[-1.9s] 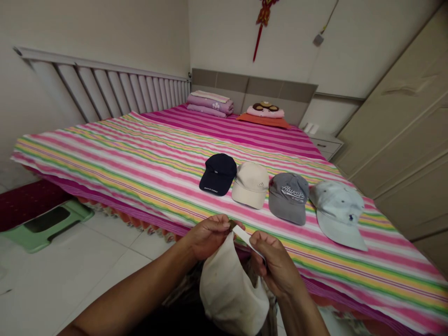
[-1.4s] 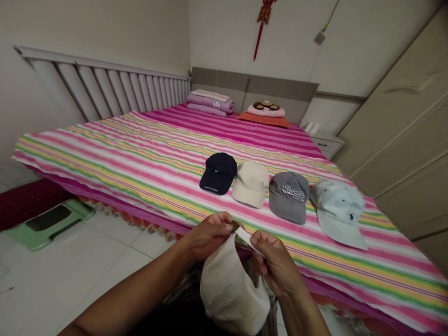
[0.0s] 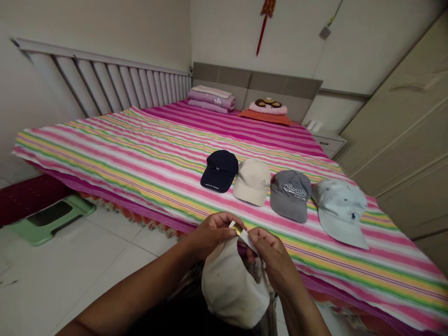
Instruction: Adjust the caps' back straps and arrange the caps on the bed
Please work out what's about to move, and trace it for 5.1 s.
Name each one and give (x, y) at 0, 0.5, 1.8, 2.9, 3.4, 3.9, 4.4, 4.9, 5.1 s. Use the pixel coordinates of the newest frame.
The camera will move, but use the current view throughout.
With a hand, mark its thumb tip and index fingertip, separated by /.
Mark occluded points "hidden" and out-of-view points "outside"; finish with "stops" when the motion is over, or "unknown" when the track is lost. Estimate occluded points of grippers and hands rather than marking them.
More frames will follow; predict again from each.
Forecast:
left hand: (238, 234)/(242, 226) (238, 234)/(243, 227) (246, 237)/(249, 227) (249, 226)/(241, 232) (249, 225)/(247, 235) (251, 230)/(246, 237) (252, 230)/(245, 238) (250, 223)/(245, 237) (250, 223)/(245, 235)

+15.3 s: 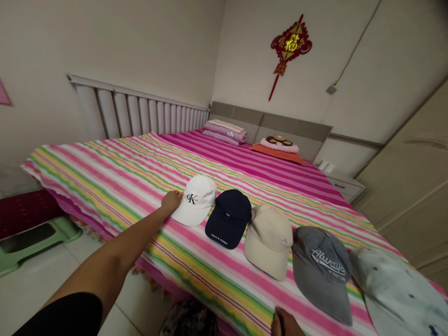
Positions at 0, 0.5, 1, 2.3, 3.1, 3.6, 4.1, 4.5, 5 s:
navy cap: (229, 218) (229, 218) (229, 218) (229, 218) (229, 218) (233, 219) (237, 221) stops
beige cap: (269, 241) (269, 241) (269, 241) (269, 241) (269, 241) (272, 239) (276, 242) (280, 244) (280, 246)
gray cap with white lettering: (323, 271) (323, 271) (323, 271) (323, 271) (330, 271) (334, 275) stops
left hand: (184, 192)/(182, 197) (197, 213)/(180, 198) (196, 219)/(185, 204) (215, 237)/(212, 235) (216, 238)/(213, 235) (216, 239)/(212, 236) (221, 241)/(216, 238) (222, 242)/(218, 242) (189, 220)/(191, 219)

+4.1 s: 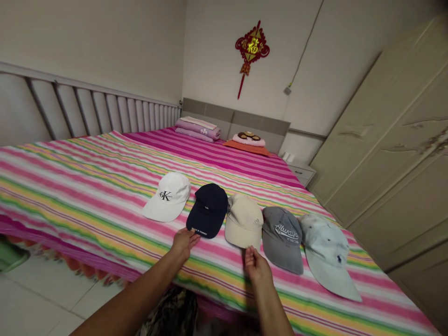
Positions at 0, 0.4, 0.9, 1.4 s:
left hand: (194, 230)/(190, 228) (195, 231)/(191, 231) (162, 216)/(164, 215) (169, 224)/(164, 227)

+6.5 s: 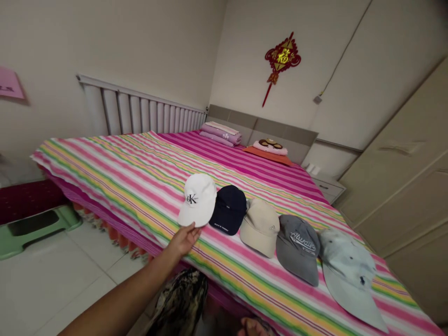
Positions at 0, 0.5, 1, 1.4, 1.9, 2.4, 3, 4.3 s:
white CK cap: (197, 200) (207, 231) (227, 302) (236, 324) outside outside outside (215, 335)

